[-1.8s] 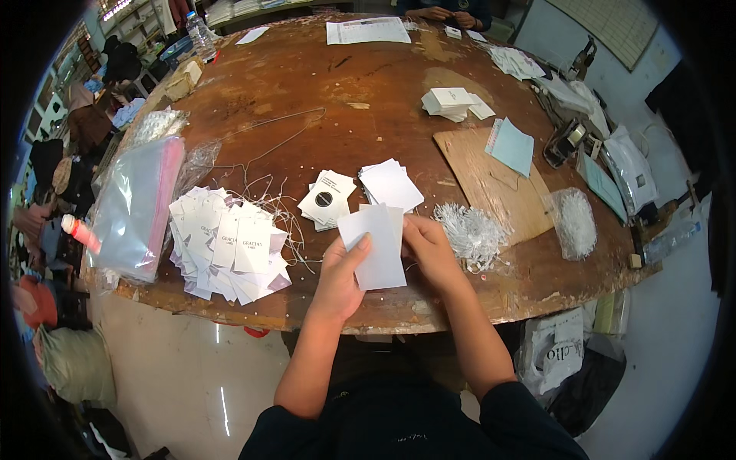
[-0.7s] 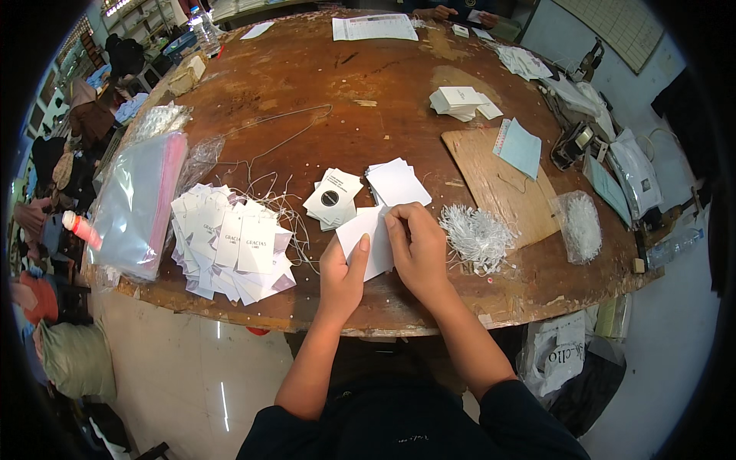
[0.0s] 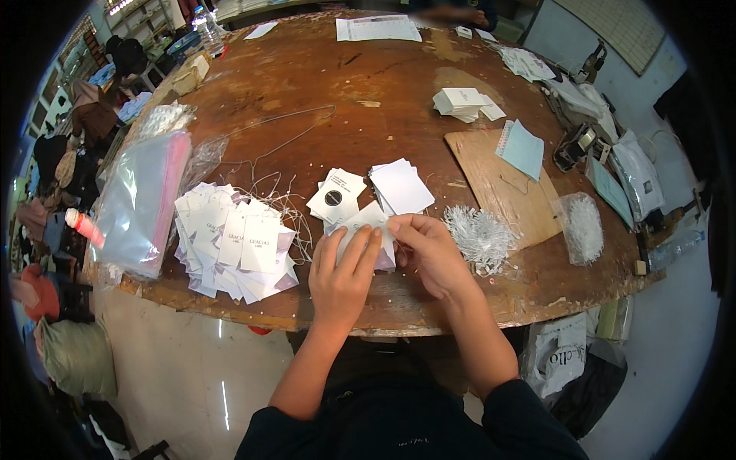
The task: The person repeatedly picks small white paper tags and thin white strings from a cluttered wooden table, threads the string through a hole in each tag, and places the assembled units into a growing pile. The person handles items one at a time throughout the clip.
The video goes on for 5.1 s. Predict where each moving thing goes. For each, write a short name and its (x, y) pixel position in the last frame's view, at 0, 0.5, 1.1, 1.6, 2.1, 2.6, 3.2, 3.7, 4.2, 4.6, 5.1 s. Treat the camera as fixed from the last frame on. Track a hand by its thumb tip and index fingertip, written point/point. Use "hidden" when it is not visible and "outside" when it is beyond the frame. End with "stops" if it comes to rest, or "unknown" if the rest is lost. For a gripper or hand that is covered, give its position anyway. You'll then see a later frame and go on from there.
pair of white paper tags: (368, 231) (250, 232) (245, 238) stops
printed tag with black circle: (336, 194) (336, 194) (340, 191) (338, 190) (346, 207) (348, 207) (347, 214) (369, 224) stops
blank-backed white paper tag: (401, 187) (401, 187) (397, 185) (397, 185) (395, 186) (402, 175) (338, 218) (361, 232) (361, 233) (370, 237) (370, 237)
left hand: (369, 252)/(377, 232) (260, 244)/(242, 222) (347, 207)/(323, 195) (341, 206)/(319, 184) (342, 209)/(334, 191) (344, 217)/(334, 200) (335, 212)/(344, 198) (358, 222)/(367, 215) (358, 223)/(364, 213) (359, 225)/(363, 217) (357, 225)/(361, 218)
right hand: (392, 219)/(387, 231) (392, 198)/(409, 185) (397, 212)/(410, 192) (399, 211)/(409, 190) (401, 209)/(410, 193) (408, 199)/(419, 178) (360, 257)/(360, 221) (381, 222)/(389, 194) (380, 224)/(385, 195) (462, 208)/(463, 198) (475, 196)/(472, 193)

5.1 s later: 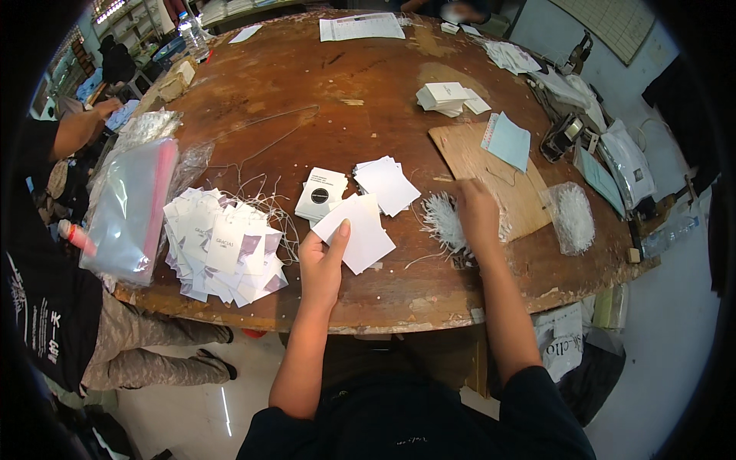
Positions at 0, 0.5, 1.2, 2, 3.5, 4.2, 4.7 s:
printed tag with black circle: (357, 227) (359, 230) (345, 229) (346, 241) (241, 239) (242, 248) (242, 248)
blank-backed white paper tag: (354, 235) (357, 238) (344, 239) (345, 250) hidden hidden hidden
thin white string: (458, 192) (516, 181) (387, 229) (360, 216) hidden hidden hidden
left hand: (343, 223)/(346, 216) (348, 223)/(351, 214) (331, 226)/(336, 214) (347, 239)/(347, 229) (278, 215)/(251, 208) (334, 202)/(310, 195) (332, 199)/(312, 193)
right hand: (461, 189)/(458, 187) (521, 174)/(519, 161) (395, 228)/(392, 237) (365, 220)/(366, 220) (386, 205)/(403, 189) (383, 208)/(398, 189) (383, 207)/(397, 190)

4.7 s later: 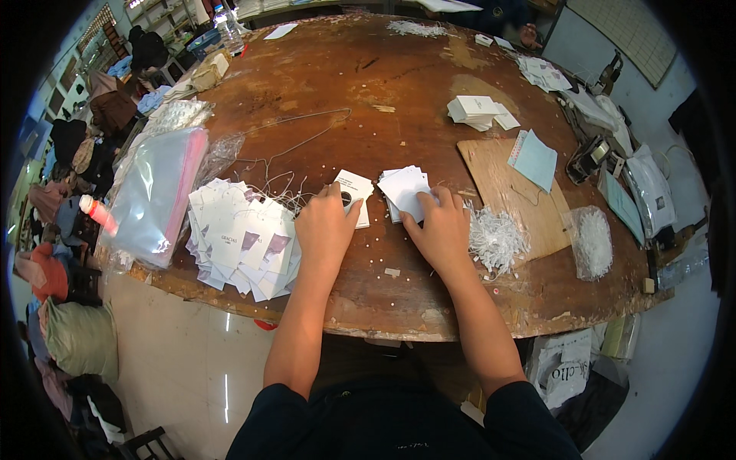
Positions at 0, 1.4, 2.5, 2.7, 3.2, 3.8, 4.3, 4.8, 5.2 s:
printed tag with black circle: (351, 191) (335, 191) (359, 210) (360, 210) (385, 227) (386, 240) (388, 241) (401, 248) (411, 254)
blank-backed white paper tag: (406, 190) (403, 183) (351, 213) (353, 214) (381, 235) (383, 246) (385, 249) (396, 255) (405, 260)
thin white string: hidden hidden hidden hidden hidden (517, 198) (501, 216) (579, 196) (432, 228)
left hand: (357, 203)/(337, 195) (335, 196)/(329, 182) (348, 212)/(354, 196) (348, 212)/(354, 197) (368, 226)/(374, 215) (370, 237)/(377, 225) (374, 240)/(377, 226) unknown
right hand: (406, 216)/(422, 199) (405, 209)/(419, 191) (367, 248)/(372, 215) (369, 246)/(376, 212) (503, 215)/(511, 211) (527, 185)/(522, 185) (501, 212)/(500, 208) (598, 195)/(592, 190) (413, 233)/(404, 227)

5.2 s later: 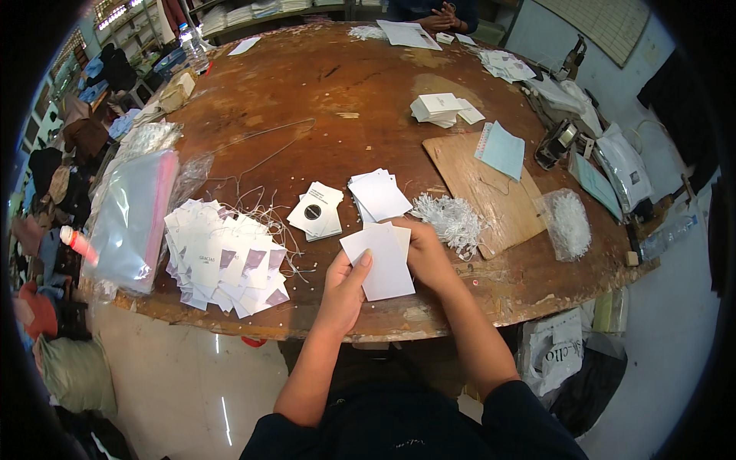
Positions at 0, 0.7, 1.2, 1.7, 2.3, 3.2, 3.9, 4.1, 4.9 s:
printed tag with black circle: (385, 255) (355, 242) (357, 246) (359, 247) (363, 245) (364, 253) (356, 237) (346, 251) (247, 254)
blank-backed white paper tag: (378, 261) (352, 249) (354, 254) (355, 254) (360, 251) (360, 259) (355, 251) (339, 261) hidden
thin white string: (404, 228) (401, 217) (371, 222) (372, 226) (377, 227) (381, 229) (376, 233) (389, 229) hidden
left hand: (365, 254)/(372, 239) (341, 240)/(347, 230) (348, 248)/(349, 237) (352, 252)/(352, 240) (354, 254)/(353, 240) (360, 256)/(360, 244) (360, 264)/(370, 246) (344, 273)/(354, 257) (334, 216)/(313, 202)
right hand: (386, 235)/(376, 229) (421, 208)/(424, 219) (373, 225)/(376, 226) (372, 230)/(373, 231) (382, 231)/(382, 230) (379, 231)/(385, 228) (379, 235)/(375, 242) (402, 207)/(404, 227) (380, 220)/(393, 204)

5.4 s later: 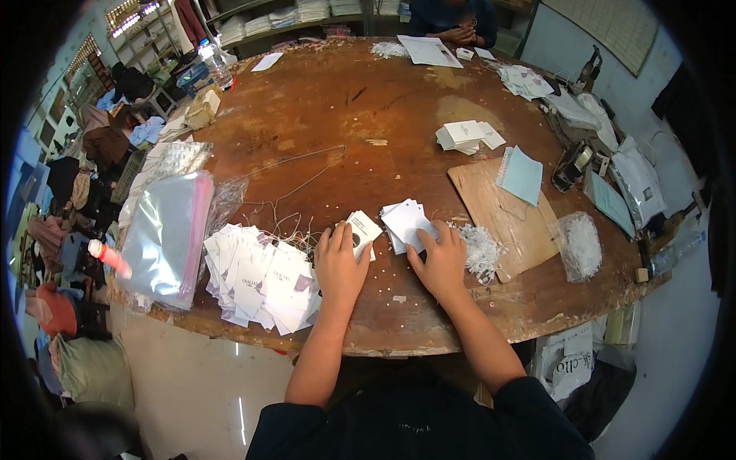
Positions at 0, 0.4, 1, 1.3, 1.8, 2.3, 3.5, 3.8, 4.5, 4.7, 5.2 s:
printed tag with black circle: (360, 232) (363, 235) (345, 229) (361, 224) (379, 239) (405, 249) (410, 251) (408, 255) (405, 283) (404, 283) (420, 298)
blank-backed white paper tag: (408, 224) (406, 224) (412, 219) (388, 232) (385, 235) (402, 253) (405, 256) (403, 261) (399, 287) (398, 287) (405, 304)
thin white string: hidden hidden hidden hidden hidden hidden hidden hidden (511, 240) (551, 233) (427, 278)
left hand: (366, 244)/(346, 225) (369, 248)/(351, 225) (360, 235)/(330, 212) (368, 230)/(353, 212) (362, 236)/(373, 218) (394, 247)/(398, 234) (388, 246)/(394, 235) (402, 252)/(401, 238) (397, 279)/(395, 270) (396, 279)/(395, 270) (402, 294)/(406, 283)
right hand: (410, 248)/(421, 233) (408, 255)/(418, 236) (415, 246)/(428, 227) (391, 267)/(403, 237) (389, 268)/(395, 235) (417, 239)/(417, 238) (420, 240)/(424, 246) (421, 246)/(422, 249) (524, 236)/(524, 229) (562, 233)/(560, 227) (432, 283)/(419, 274)

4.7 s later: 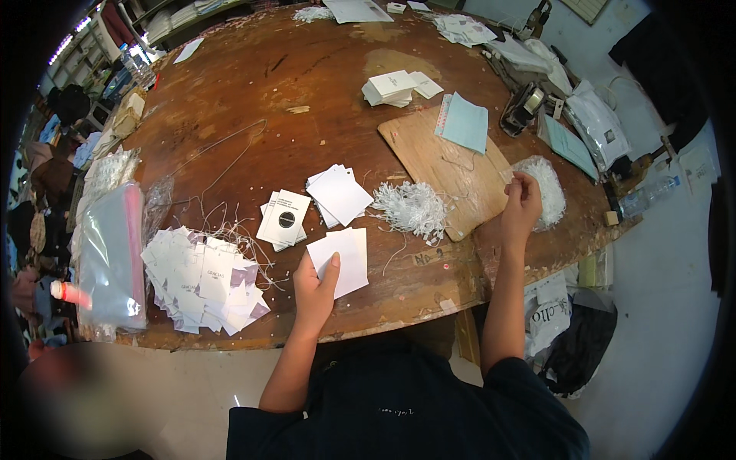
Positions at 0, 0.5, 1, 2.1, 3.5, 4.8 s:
printed tag with black circle: (344, 258) (362, 272) (369, 284) (322, 267) (219, 273) (219, 273)
blank-backed white paper tag: (337, 263) (347, 281) (355, 293) (321, 277) hidden hidden
printed tag with black circle: (284, 217) (284, 217) (284, 217) (284, 217) (290, 212) (297, 248)
blank-backed white paper tag: (340, 194) (340, 194) (340, 194) (340, 194) (335, 193) (313, 230)
thin white string: (505, 182) (367, 248) (361, 248) (332, 243) hidden hidden
left hand: (334, 255)/(332, 244) (343, 271)/(347, 257) (348, 283)/(354, 270) (323, 269)/(316, 255) (302, 226)/(278, 213) (277, 235)/(291, 215)
right hand: (518, 181)/(515, 174) (374, 254)/(358, 246) (378, 243)/(360, 238) (338, 250)/(340, 245) (344, 217)/(355, 196) (334, 267)/(340, 235)

